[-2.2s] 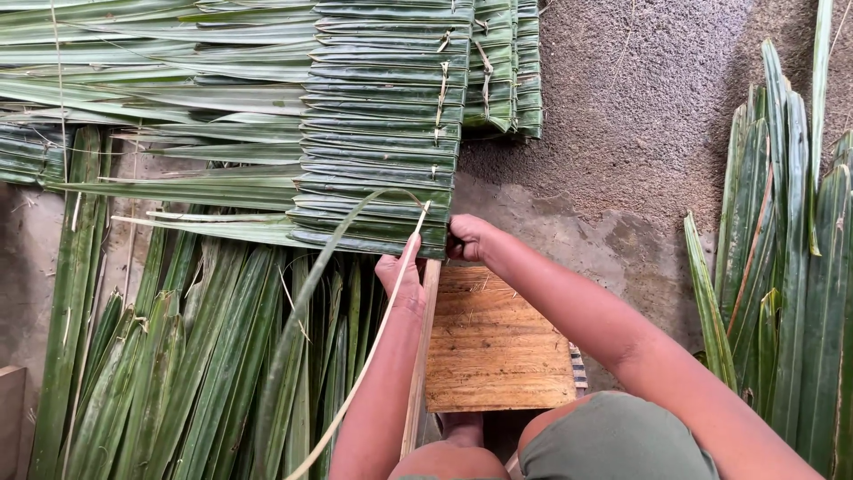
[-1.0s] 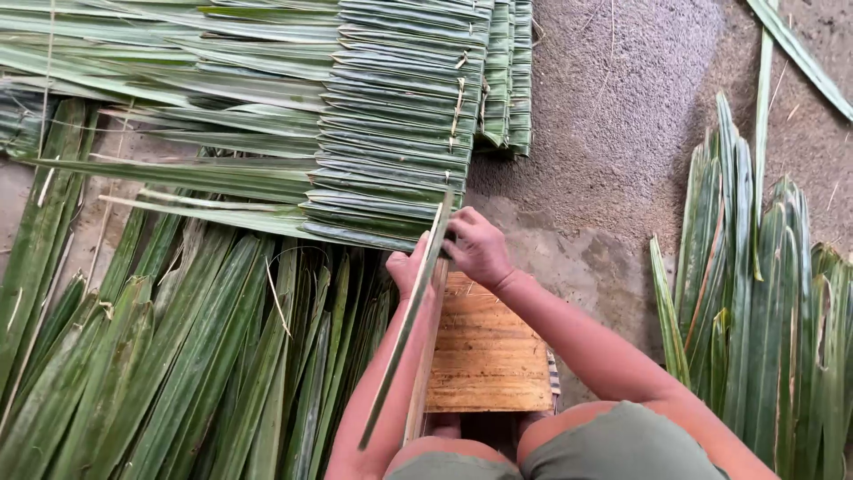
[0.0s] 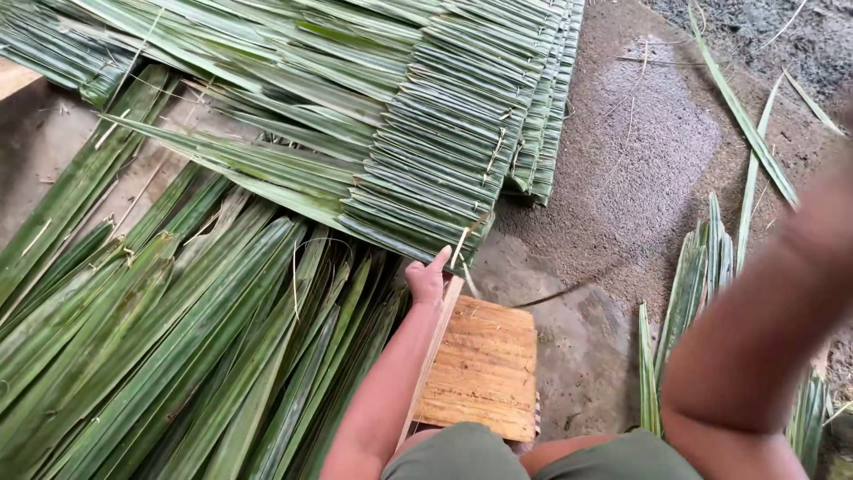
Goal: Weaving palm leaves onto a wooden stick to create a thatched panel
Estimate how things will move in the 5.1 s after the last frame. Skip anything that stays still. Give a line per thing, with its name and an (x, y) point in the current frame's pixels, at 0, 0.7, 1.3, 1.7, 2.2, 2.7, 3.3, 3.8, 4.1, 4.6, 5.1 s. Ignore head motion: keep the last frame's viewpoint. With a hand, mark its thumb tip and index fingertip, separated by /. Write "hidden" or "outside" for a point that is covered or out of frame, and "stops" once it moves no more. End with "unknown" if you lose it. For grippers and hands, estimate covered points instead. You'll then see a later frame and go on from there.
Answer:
palm thatch panel on a wooden stick: (446, 140) (445, 145) (442, 145) (443, 149) (443, 156) (442, 151) (446, 149) (450, 142) (451, 123) (458, 118) (447, 156)
long thin binding strip: (479, 234) (472, 228) (480, 252) (468, 251) (431, 269) (409, 369) (363, 320) (303, 269) (379, 188) stops
left hand: (447, 249)/(436, 262) (447, 231)/(432, 238) (447, 234)/(431, 236) (460, 236)/(445, 239) (453, 247)/(440, 256) (457, 236)/(438, 236) (458, 235)/(440, 232) (451, 235)/(435, 234) (437, 266)/(460, 290) (463, 264)/(468, 270) (451, 279)/(452, 279)

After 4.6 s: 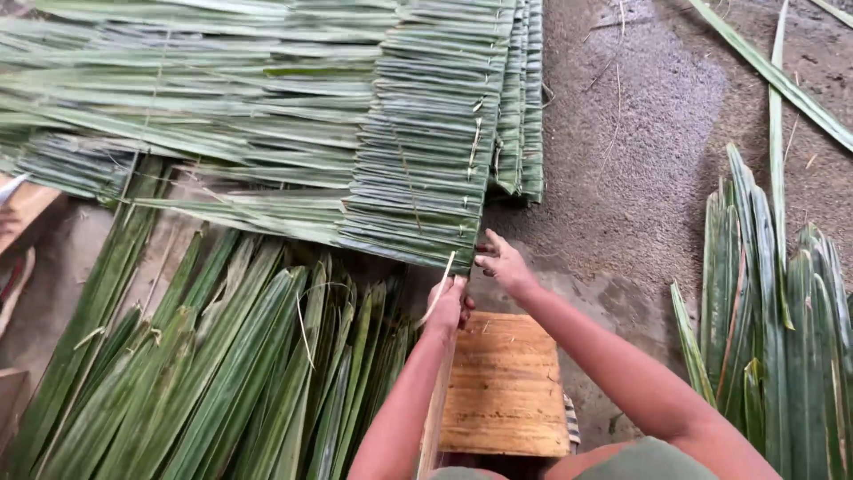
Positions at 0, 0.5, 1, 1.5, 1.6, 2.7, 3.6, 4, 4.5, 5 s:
palm thatch panel on a wooden stick: (429, 136) (425, 176) (426, 189) stops
long green palm leaf: hidden hidden hidden (340, 466) (369, 465) (767, 301) (442, 376) (457, 342) (514, 348) (519, 353)
long green palm leaf: hidden hidden (223, 398) (223, 398) (223, 398) (223, 398) (381, 368) (462, 341) (520, 333) (508, 366)
left hand: (464, 278)/(471, 282) (448, 298)/(452, 297) (299, 394)/(281, 384) (367, 441)/(366, 432) (412, 434)/(414, 427) (341, 415)/(320, 401) (339, 314)/(381, 287) (422, 302)/(416, 301) (453, 332)/(446, 322) (453, 329)/(448, 323)
right hand: (474, 258)/(485, 229) (487, 262)/(487, 256) (491, 285)/(488, 273) (443, 393)/(432, 381) (437, 438)/(419, 418) (716, 308)/(726, 314) (397, 342)/(406, 331) (424, 330)/(448, 316) (479, 316)/(477, 311) (470, 329)/(470, 326)

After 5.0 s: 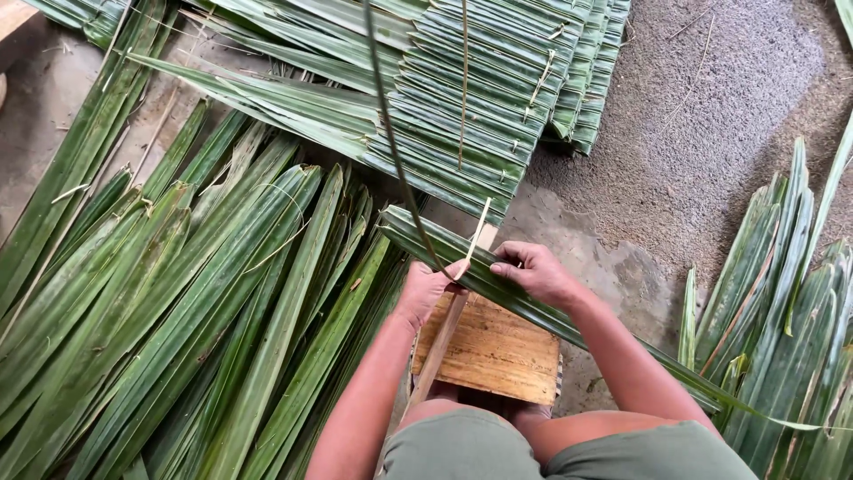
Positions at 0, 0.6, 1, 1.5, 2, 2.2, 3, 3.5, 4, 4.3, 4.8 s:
long green palm leaf: (533, 304) (532, 303) (533, 290) (538, 272) (535, 269) (536, 270) (539, 272) stops
long green palm leaf: (573, 317) (573, 315) (565, 294) (571, 271) (569, 266) (570, 268) (565, 275) (563, 276) (578, 274) stops
left hand: (468, 266)/(463, 259) (468, 263)/(462, 255) (460, 248)/(442, 264) (430, 214)/(422, 214) (431, 214)/(424, 212) (429, 212)/(422, 217) (492, 228)/(484, 229) (490, 229)/(477, 233) (493, 219)/(484, 222) (499, 213)/(479, 241) (498, 220)/(466, 247)
right hand: (490, 270)/(490, 266) (489, 268)/(491, 266) (492, 270)/(497, 263) (494, 247)/(498, 238) (494, 242)/(500, 235) (493, 244)/(500, 238) (490, 246)/(496, 239) (491, 244)/(496, 237) (495, 246)/(500, 240) stops

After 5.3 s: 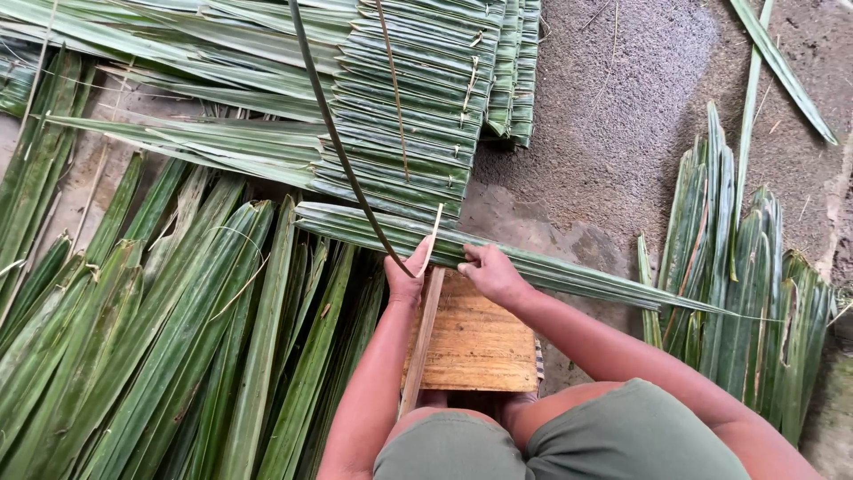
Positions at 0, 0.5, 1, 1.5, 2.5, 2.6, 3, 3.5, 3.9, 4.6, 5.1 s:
palm thatch panel on a wooden stick: (407, 109) (407, 109) (407, 109) (407, 109) (407, 109) (407, 109) (407, 109) (407, 109) (407, 109) (408, 124) (407, 127)
long green palm leaf: (513, 267) (519, 265) (508, 247) (431, 239) (336, 227) (338, 230) (331, 238) (338, 236) (346, 214) (343, 212) (336, 225)
long green palm leaf: (526, 268) (532, 266) (521, 244) (444, 230) (317, 224) (319, 227) (313, 235) (321, 238) (323, 218) (319, 219) (317, 223)
left hand: (435, 238)/(423, 268) (438, 234)/(431, 256) (437, 235)/(433, 244) (432, 238)/(419, 263) (431, 213)/(420, 242) (426, 210)/(419, 241) (424, 220)/(423, 246) (428, 216)/(421, 236) (438, 207)/(422, 237) (426, 221)/(415, 246) (434, 225)/(414, 254)
right hand: (460, 270)/(462, 250) (453, 266)/(458, 246) (436, 242)/(449, 239) (430, 235)/(437, 232) (427, 238)/(433, 233) (428, 238)/(434, 234) (438, 243)/(438, 243) (445, 234)/(444, 241) (448, 223)/(447, 231) (439, 258)/(444, 260) (445, 250)/(445, 249)

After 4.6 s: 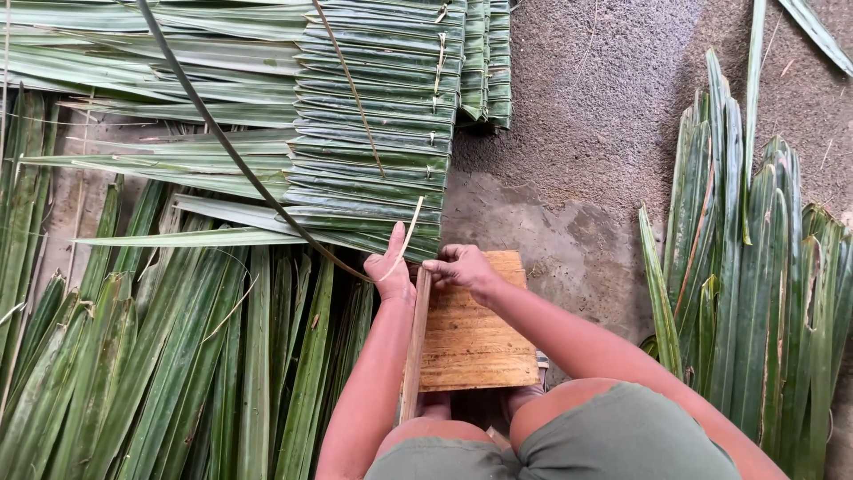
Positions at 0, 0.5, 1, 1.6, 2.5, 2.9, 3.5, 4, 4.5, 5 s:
long thin binding strip: (211, 123) (211, 123) (211, 123) (211, 123) (211, 123) (211, 123) (151, 193) (666, 372) (495, 366) (417, 369)
long green palm leaf: (317, 224) (311, 238) (311, 231) (314, 222) (306, 214) (302, 212) (302, 213) (298, 220) stops
long green palm leaf: (293, 235) (291, 239) (291, 234) (296, 223) (289, 212) (284, 212) (282, 215) (278, 219) stops
left hand: (405, 223)/(398, 249) (413, 227)/(396, 259) (417, 219)/(407, 247) (414, 207)/(401, 214) (419, 208)/(406, 215) (421, 205)/(406, 216) (416, 203)/(400, 203) (410, 215)/(399, 217) stops
right hand: (423, 260)/(429, 261) (429, 251)/(431, 249) (430, 246)/(433, 241) (419, 215)/(423, 219) (418, 208)/(424, 215) (434, 184)/(444, 164) (375, 152)/(381, 151) (418, 213)/(422, 206) (416, 214)/(421, 209) (410, 217)/(416, 213)

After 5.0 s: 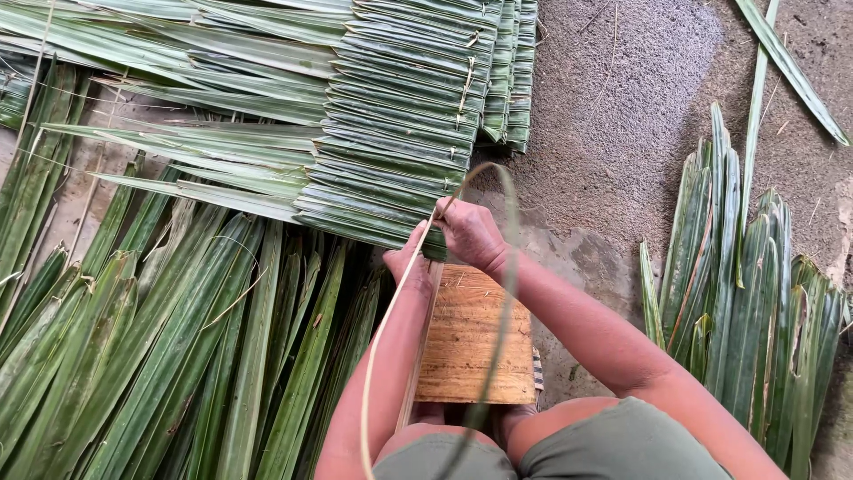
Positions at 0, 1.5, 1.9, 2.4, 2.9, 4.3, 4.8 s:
palm thatch panel on a wooden stick: (400, 127) (400, 126) (405, 125) (409, 128) (409, 134) (412, 107) (412, 100)
long thin binding strip: (500, 333) (233, 286) (234, 347) (282, 276) (289, 288) (396, 198) (436, 292)
long green palm leaf: (317, 213) (318, 215) (326, 216) (329, 213) (328, 217) (327, 205) (329, 200)
long green palm leaf: (299, 211) (298, 216) (306, 215) (308, 213) (309, 216) (309, 208) (314, 202)
right hand: (431, 222)/(439, 219) (439, 254)/(444, 254) (438, 234)/(444, 239) (437, 241)/(446, 241) (439, 239)/(444, 243) (436, 268)/(429, 265) (832, 251)/(845, 229)

